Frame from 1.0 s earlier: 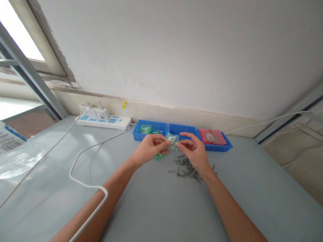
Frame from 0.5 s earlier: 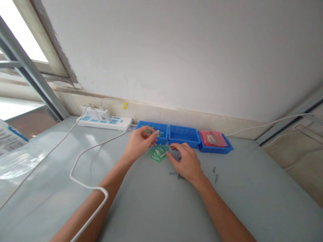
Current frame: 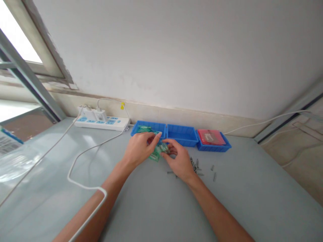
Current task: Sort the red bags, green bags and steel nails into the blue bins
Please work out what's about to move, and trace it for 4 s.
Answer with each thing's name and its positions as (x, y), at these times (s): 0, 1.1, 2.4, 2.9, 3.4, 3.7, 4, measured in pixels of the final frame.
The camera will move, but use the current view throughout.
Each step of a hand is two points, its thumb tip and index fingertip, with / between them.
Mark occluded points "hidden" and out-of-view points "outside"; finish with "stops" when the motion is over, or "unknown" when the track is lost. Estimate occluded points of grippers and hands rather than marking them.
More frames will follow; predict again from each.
small green bag: (164, 147) (163, 139) (158, 133) stops
small green bag: hidden (164, 150) (164, 150) (164, 151) (166, 147) (171, 144) (172, 146)
left hand: (162, 136)/(156, 146) (165, 136)/(157, 144) (165, 147)/(165, 148) (159, 159)/(160, 152) (160, 151)/(162, 151) (169, 143)/(169, 147) (173, 146)/(170, 148)
right hand: (161, 154)/(162, 142) (169, 146)/(172, 139) (175, 152)/(173, 149) (170, 157)/(166, 153) (174, 152)/(169, 148) (172, 149)/(173, 137) (174, 147)/(176, 142)

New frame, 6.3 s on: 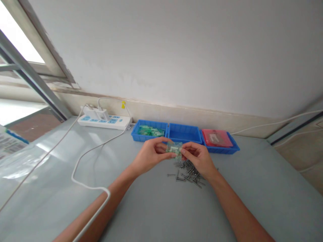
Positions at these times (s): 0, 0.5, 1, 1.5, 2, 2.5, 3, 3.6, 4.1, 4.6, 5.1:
small green bag: (174, 149) (171, 138) (157, 132) (157, 132) (157, 132) (157, 132) (157, 132) hidden hidden hidden hidden
steel nail: hidden (170, 153) (170, 153) (170, 153) (175, 148) (177, 150) (177, 148) (189, 133) stops
steel nail: hidden hidden hidden hidden hidden hidden hidden (170, 153) (170, 151) (176, 149) (177, 150)
left hand: (179, 155)/(173, 146) (171, 143)/(166, 147) (153, 126)/(156, 131) (154, 148)/(155, 150) (171, 151)/(172, 152) (174, 153)/(174, 152) (174, 152)/(175, 150) (167, 154)/(169, 154) (166, 153)/(166, 156) (174, 154)/(175, 156) (174, 154)/(175, 155)
right hand: (180, 150)/(181, 151) (183, 145)/(182, 146) (183, 145)/(182, 148) (184, 145)/(182, 148) (181, 149)/(180, 149) (180, 152)/(179, 150) (184, 152)/(180, 150) (194, 145)/(190, 134) (193, 146)/(190, 140) (186, 152)/(182, 146) (183, 156)/(179, 152)

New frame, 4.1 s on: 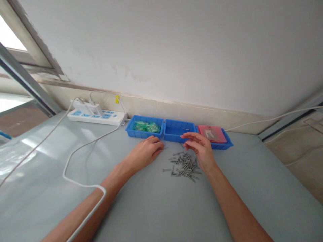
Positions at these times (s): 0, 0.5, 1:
steel nail: (165, 148) (171, 145) (171, 147)
left hand: (161, 149)/(161, 152) (168, 150)/(169, 152) (169, 150)/(169, 151)
right hand: (187, 142)/(184, 137) (180, 149)/(176, 143) (177, 152)/(174, 149)

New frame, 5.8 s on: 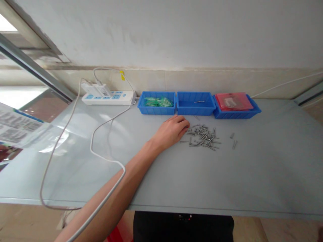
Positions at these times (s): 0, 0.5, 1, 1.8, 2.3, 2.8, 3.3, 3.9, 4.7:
steel nail: hidden hidden hidden (191, 118) (201, 107) hidden hidden hidden hidden
steel nail: hidden hidden hidden hidden hidden (187, 127) (190, 118) (198, 122) (202, 101)
left hand: (187, 128)/(189, 129) (187, 128)/(188, 129) (186, 127)/(187, 128) (188, 121)/(190, 121) (188, 125)/(189, 123) (186, 128)/(186, 130) (187, 121)/(188, 122) (189, 128)/(188, 128) (189, 126)/(189, 127)

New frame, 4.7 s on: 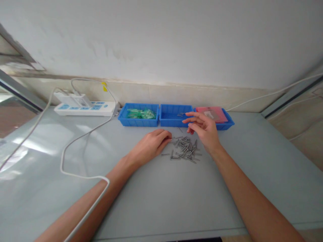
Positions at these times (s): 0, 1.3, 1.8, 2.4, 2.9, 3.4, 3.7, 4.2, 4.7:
steel nail: (166, 155) (166, 148) (167, 134) (171, 135) (179, 121) hidden hidden hidden hidden
steel nail: hidden hidden hidden hidden hidden hidden (172, 142) (173, 134) (174, 136)
left hand: (170, 140)/(171, 141) (163, 147)/(162, 150) (166, 135)/(165, 136) (170, 137)/(168, 137) (168, 138)/(168, 137) (170, 144)/(171, 143) (169, 142)/(170, 144) (170, 137)/(172, 139) (171, 138)/(171, 137)
right hand: (189, 125)/(185, 116) (188, 127)/(182, 115) (184, 129)/(179, 122) (177, 137)/(172, 134) (185, 127)/(181, 120) (186, 125)/(184, 115) (184, 127)/(182, 118) (180, 133)/(175, 128) (178, 135)/(175, 133)

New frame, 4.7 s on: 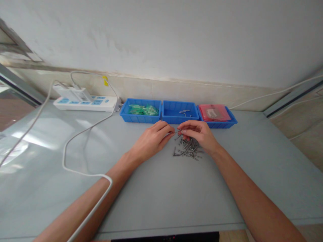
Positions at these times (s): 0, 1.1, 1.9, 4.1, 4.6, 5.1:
steel nail: (177, 132) (183, 112) hidden hidden hidden hidden
left hand: (174, 135)/(174, 134) (171, 138)/(173, 140) (172, 132)/(172, 130) (177, 146)/(182, 137) (176, 144)/(181, 139) (171, 137)/(171, 138)
right hand: (181, 132)/(178, 130) (189, 123)/(188, 113) (185, 131)/(180, 128) unknown

